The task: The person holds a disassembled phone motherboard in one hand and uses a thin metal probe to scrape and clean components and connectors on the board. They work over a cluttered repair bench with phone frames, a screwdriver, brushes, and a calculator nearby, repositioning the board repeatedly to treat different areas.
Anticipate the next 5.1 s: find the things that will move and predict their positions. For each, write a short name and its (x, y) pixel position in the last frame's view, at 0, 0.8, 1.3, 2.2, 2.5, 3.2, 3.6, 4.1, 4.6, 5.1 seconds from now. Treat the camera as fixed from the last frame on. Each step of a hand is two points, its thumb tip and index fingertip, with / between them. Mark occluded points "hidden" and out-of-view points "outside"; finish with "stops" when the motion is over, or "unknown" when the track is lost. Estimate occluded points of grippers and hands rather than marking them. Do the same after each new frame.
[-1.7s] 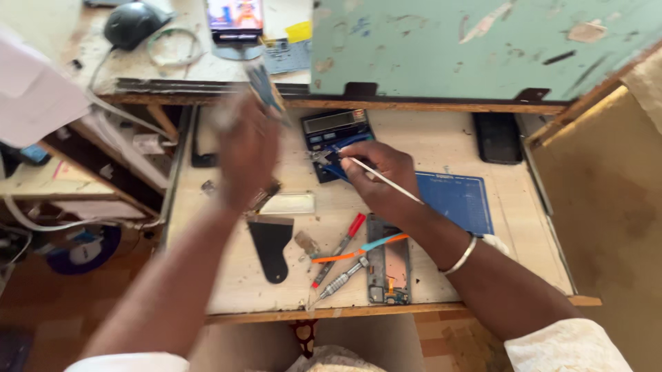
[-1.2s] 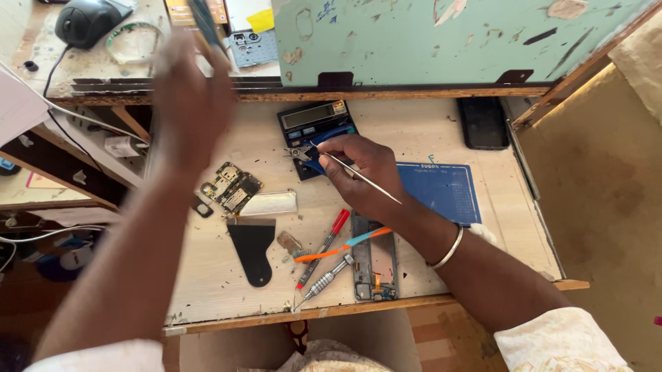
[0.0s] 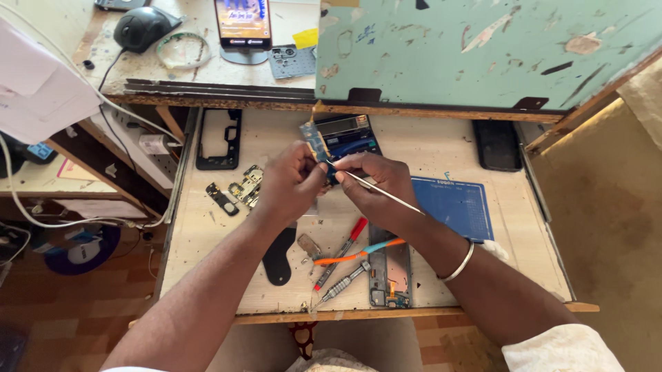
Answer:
thin metal probe: (376, 188) (379, 179) (382, 179) (387, 180) (388, 177) (382, 179) (380, 178) (383, 180) (385, 176) (380, 178)
left hand: (334, 153)/(333, 145) (332, 158)/(334, 152) (332, 161)/(331, 156) (331, 161)/(332, 158) (332, 162)/(333, 159) (332, 160)/(335, 157) (337, 153)/(342, 150) (341, 153)/(344, 148) (331, 156)/(338, 148) (331, 153)/(338, 148)

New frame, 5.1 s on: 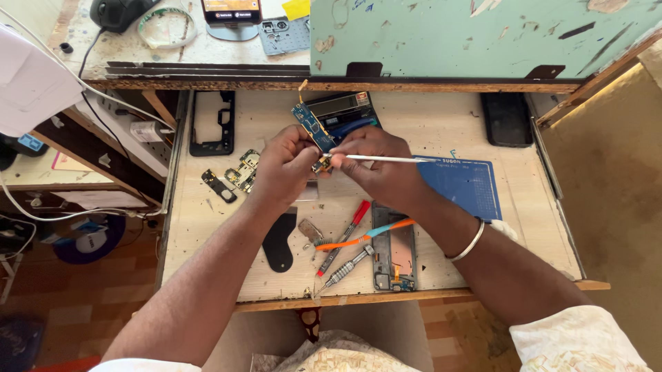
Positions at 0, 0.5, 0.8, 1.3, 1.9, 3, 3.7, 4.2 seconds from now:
thin metal probe: (381, 158) (377, 163) (378, 161) (381, 157) (385, 152) (389, 151) (389, 158) (401, 148)
left hand: (328, 134)/(336, 128) (340, 149)/(336, 114) (339, 148)/(335, 116) (334, 149)/(332, 119) (335, 147)/(332, 120) (330, 143)/(331, 117) (333, 147)/(333, 120) (325, 151)/(332, 121)
right hand: (334, 165)/(334, 153) (330, 166)/(332, 155) (331, 166)/(332, 157) (334, 158)/(337, 151) (341, 152)/(341, 146) (346, 146)/(349, 141) (346, 149)/(347, 144) (353, 141)/(357, 135)

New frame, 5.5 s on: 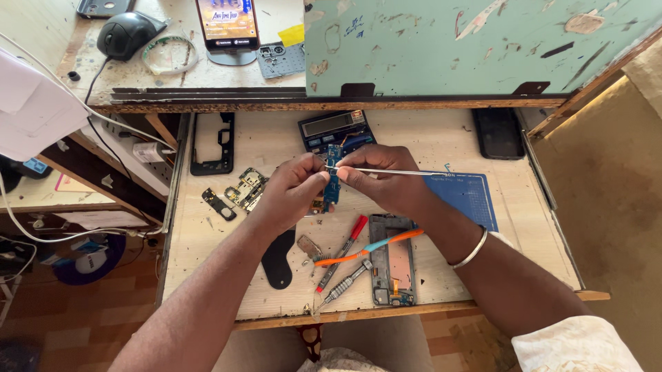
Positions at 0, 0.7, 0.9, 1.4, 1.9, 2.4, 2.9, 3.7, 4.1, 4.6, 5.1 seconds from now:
blue phone motherboard: (331, 179) (329, 185) (325, 187) (327, 189) (325, 191) stops
thin metal probe: (389, 172) (392, 175) (388, 172) (389, 172) (383, 171) (381, 173) (382, 171) (380, 176) (382, 175) (378, 180) (377, 187)
left hand: (339, 165)/(339, 171) (343, 170)/(341, 164) (340, 170)/(338, 164) (343, 172)/(340, 167) (346, 170)/(344, 165) (343, 172)/(341, 167) (341, 175)/(338, 171) (340, 176)/(336, 172) (341, 176)/(336, 175) (338, 177)/(333, 174) (336, 181)/(330, 175)

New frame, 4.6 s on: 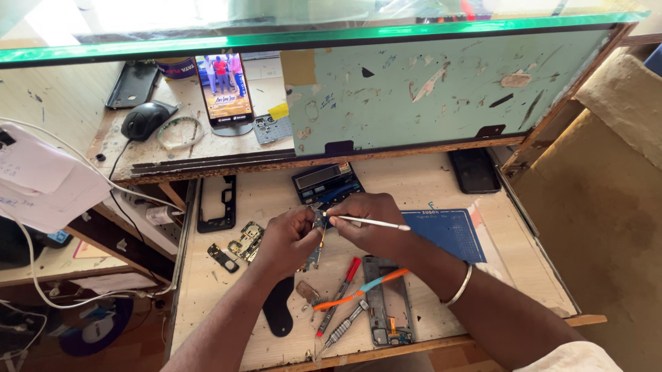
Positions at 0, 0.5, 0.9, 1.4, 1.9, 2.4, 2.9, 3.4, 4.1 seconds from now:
blue phone motherboard: (317, 239) (317, 238) (317, 238) (316, 238) (313, 234) (314, 229) (319, 223) (318, 223) (310, 230)
right hand: (333, 223)/(330, 213) (332, 228)/(327, 217) (333, 227)/(328, 216) (331, 226)/(327, 215) (341, 209)/(342, 204) (336, 218)/(337, 213) (337, 222)/(338, 215) (334, 223)/(336, 218) (333, 218)/(334, 212)

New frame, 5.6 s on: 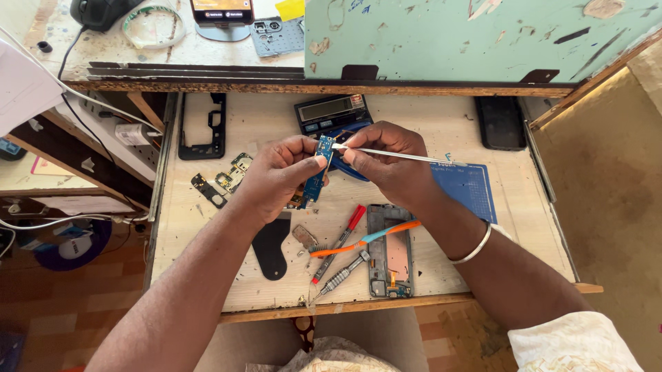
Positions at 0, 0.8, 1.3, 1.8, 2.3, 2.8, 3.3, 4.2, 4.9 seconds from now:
thin metal probe: (399, 155) (397, 161) (397, 165) (394, 170) (382, 172) (406, 171) (371, 189) stops
left hand: (331, 154)/(337, 148) (329, 155)/(335, 149) (331, 155)/(337, 150) (331, 150)/(333, 146) (341, 163)/(339, 155) (335, 157)/(336, 151) (330, 154)/(333, 144) (332, 164)/(335, 150) (331, 165)/(334, 149)
right hand: (351, 155)/(351, 146) (346, 161)/(348, 154) (346, 157)/(349, 152) (349, 143)/(354, 135) (343, 153)/(339, 150) (360, 130)/(349, 143) (335, 174)/(338, 163) stops

